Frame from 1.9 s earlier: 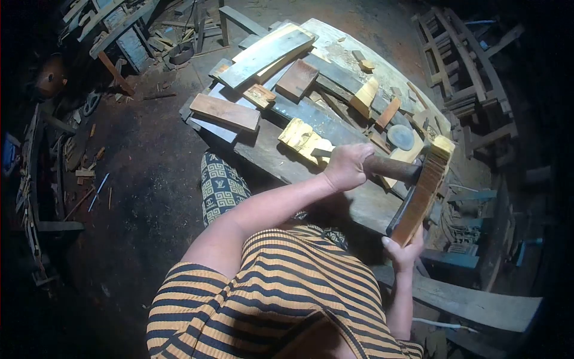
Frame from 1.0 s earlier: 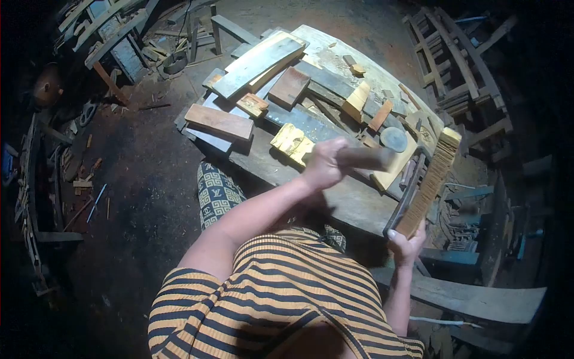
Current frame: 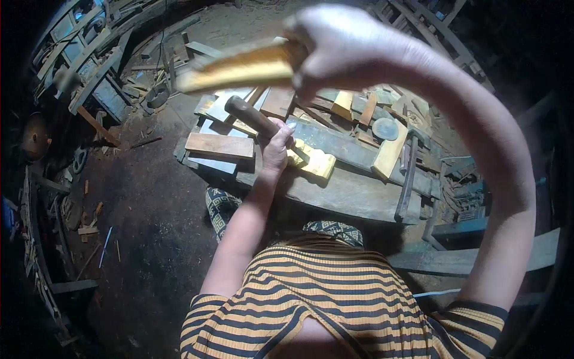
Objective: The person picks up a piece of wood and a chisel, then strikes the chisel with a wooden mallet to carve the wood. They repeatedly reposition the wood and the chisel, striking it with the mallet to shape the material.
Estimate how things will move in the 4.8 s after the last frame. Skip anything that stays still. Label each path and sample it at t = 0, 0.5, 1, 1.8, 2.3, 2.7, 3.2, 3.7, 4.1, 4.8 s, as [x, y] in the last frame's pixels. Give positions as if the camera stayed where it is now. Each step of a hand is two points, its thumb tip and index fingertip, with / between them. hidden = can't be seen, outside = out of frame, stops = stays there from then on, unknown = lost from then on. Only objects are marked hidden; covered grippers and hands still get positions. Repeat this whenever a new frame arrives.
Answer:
wooden-handled chisel: [267, 128] [272, 127] [337, 159] [295, 122] [275, 123] [273, 121] [273, 125] [259, 141] [271, 127] [266, 129]
long wooden mallet stick: [247, 68] [202, 51] [347, 153] [348, 120] [234, 86] [232, 78] [275, 48] [335, 153] stops
left hand: [293, 126]/[284, 130] [296, 130]/[289, 133] [350, 158]/[342, 158] [320, 131]/[311, 131] [297, 126]/[290, 128] [301, 126]/[293, 130] [299, 129]/[292, 131] [269, 125]/[269, 134] [294, 117]/[286, 121] [286, 123]/[280, 127]
right hand: [305, 100]/[304, 66] [296, 102]/[296, 69] [352, 187]/[354, 174] [364, 164]/[366, 143] [287, 99]/[286, 74] [283, 99]/[281, 64] [334, 115]/[340, 77] [337, 187]/[349, 177] [338, 188]/[351, 176] [348, 184]/[355, 169]

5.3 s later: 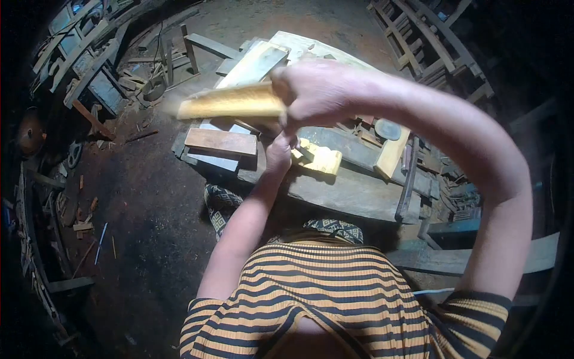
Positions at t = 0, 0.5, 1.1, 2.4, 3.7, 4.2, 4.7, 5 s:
wooden-handled chisel: [280, 135] [275, 126] [286, 127] [369, 190] [370, 169] stops
long wooden mallet stick: [238, 103] [238, 92] [346, 77] [339, 135] [425, 167] [450, 169] [484, 219] [455, 177]
left hand: [296, 125]/[290, 128] [302, 127]/[294, 131] [315, 130]/[307, 134] [373, 192]/[371, 184] [375, 170]/[368, 166] stops
right hand: [292, 116]/[283, 83] [292, 110]/[292, 76] [356, 137]/[357, 111] [359, 182]/[357, 166] [406, 226]/[424, 194] [421, 225]/[437, 194] [435, 237]/[448, 203] [418, 232]/[435, 203]

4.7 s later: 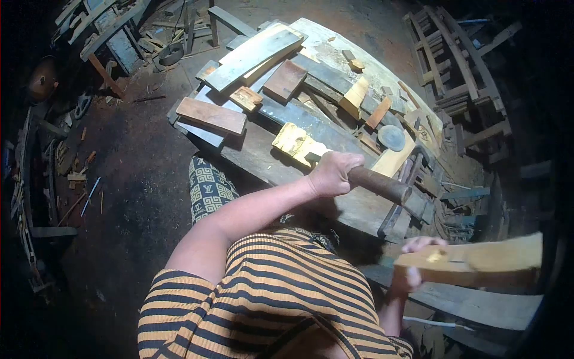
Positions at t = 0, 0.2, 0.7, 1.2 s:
long wooden mallet stick: [471, 263] [451, 207] [459, 256] [412, 208]
right hand: [411, 267]/[436, 234] [393, 257]/[421, 230] [399, 264]/[421, 240] [384, 256]/[412, 232]

